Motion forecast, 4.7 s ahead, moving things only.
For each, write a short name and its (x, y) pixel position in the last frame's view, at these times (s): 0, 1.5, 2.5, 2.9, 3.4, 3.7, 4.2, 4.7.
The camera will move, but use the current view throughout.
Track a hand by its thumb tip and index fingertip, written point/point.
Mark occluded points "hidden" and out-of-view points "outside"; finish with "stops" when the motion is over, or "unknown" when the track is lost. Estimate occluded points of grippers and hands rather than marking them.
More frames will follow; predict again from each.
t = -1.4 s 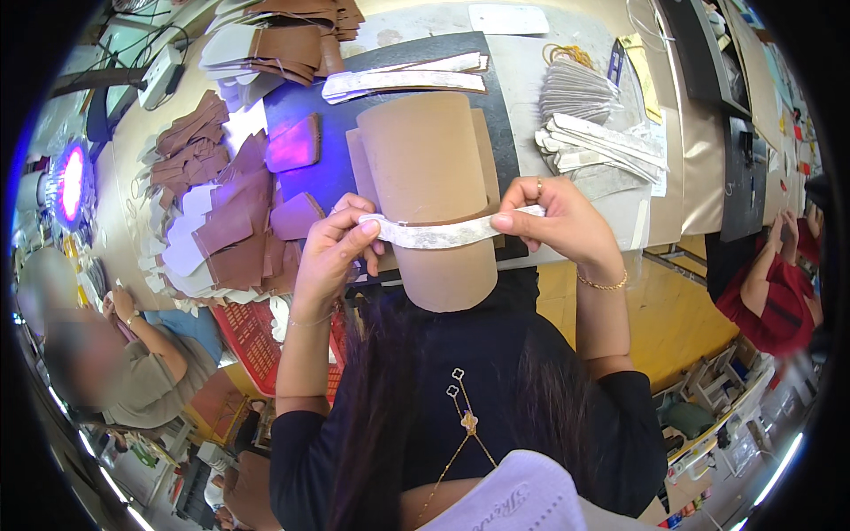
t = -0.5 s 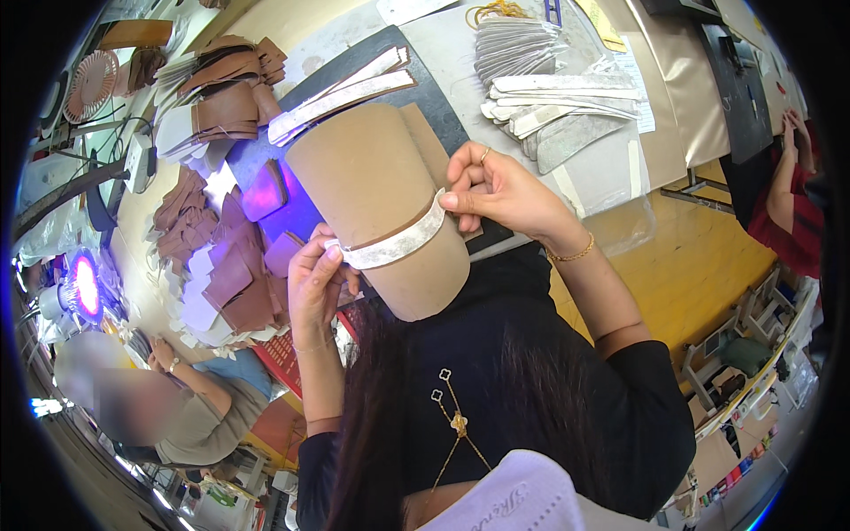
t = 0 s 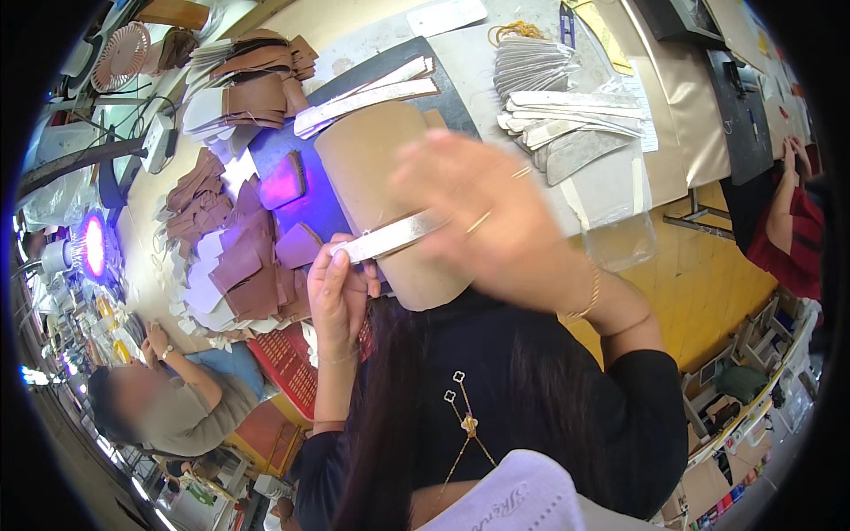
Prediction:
brown leather strip with white backing: (396, 235) (350, 107) (357, 102) stops
brown leather strip with white end: hidden hidden (203, 285) (197, 301) (177, 350) (372, 285) (403, 226) (405, 226)
white reinforcement strip: hidden hidden (588, 93) (605, 128) (581, 88) (564, 71) (418, 221) (405, 222)
left hand: (337, 249)/(354, 245) (302, 107)/(298, 118) (192, 276)/(186, 284) (167, 310)/(174, 312) (145, 367)/(140, 357) (267, 300)/(257, 289) (316, 213)/(374, 224) (321, 213)/(379, 225)
right hand: (424, 254)/(407, 197) (571, 101)/(569, 86) (591, 105)/(589, 100) (594, 107)/(600, 107) (581, 106)/(584, 100) (572, 100)/(569, 80) (429, 212)/(440, 204) (405, 216)/(425, 209)

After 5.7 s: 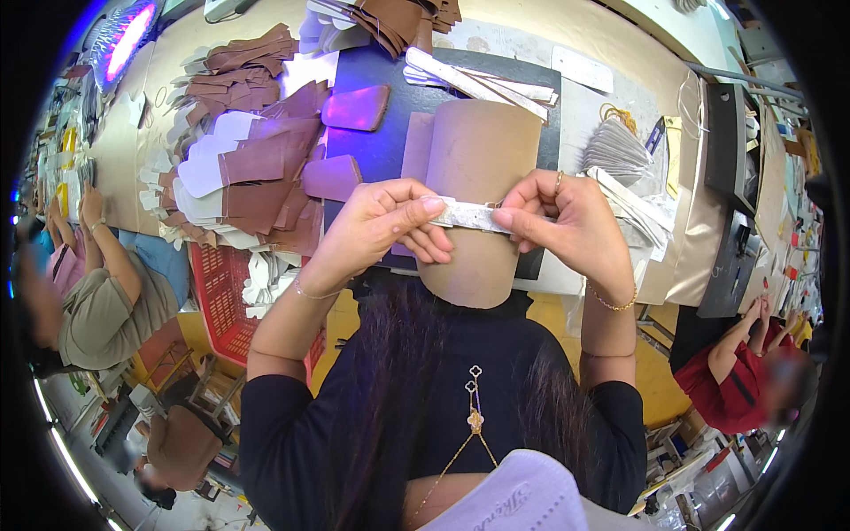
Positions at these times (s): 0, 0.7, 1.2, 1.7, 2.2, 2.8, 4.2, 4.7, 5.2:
brown leather strip with white end: (481, 219) (476, 220) (468, 217) (461, 220) (456, 215) (465, 204) (445, 86) (433, 101) (433, 101)
white reinforcement strip: (481, 218) (477, 216) (471, 219) (464, 223) (459, 216) (467, 205) (445, 81) hidden hidden
white reinforcement strip: hidden hidden hidden hidden hidden hidden (625, 192) (639, 206) (655, 191)
left hand: (435, 194)/(444, 214) (433, 198)/(437, 213) (408, 194)/(409, 209) (406, 194)/(407, 209) (407, 189)/(408, 204) (410, 188)/(415, 202) (383, 60)/(364, 57) (201, 52)/(183, 59) (212, 44)/(207, 48)
right hand: (495, 217)/(507, 216) (503, 223)/(530, 222) (525, 217)/(537, 222) (520, 207)/(513, 212) (514, 209)/(509, 203) (443, 277)/(446, 206) (632, 198)/(637, 187) (645, 217)/(652, 213) (661, 203)/(664, 188)

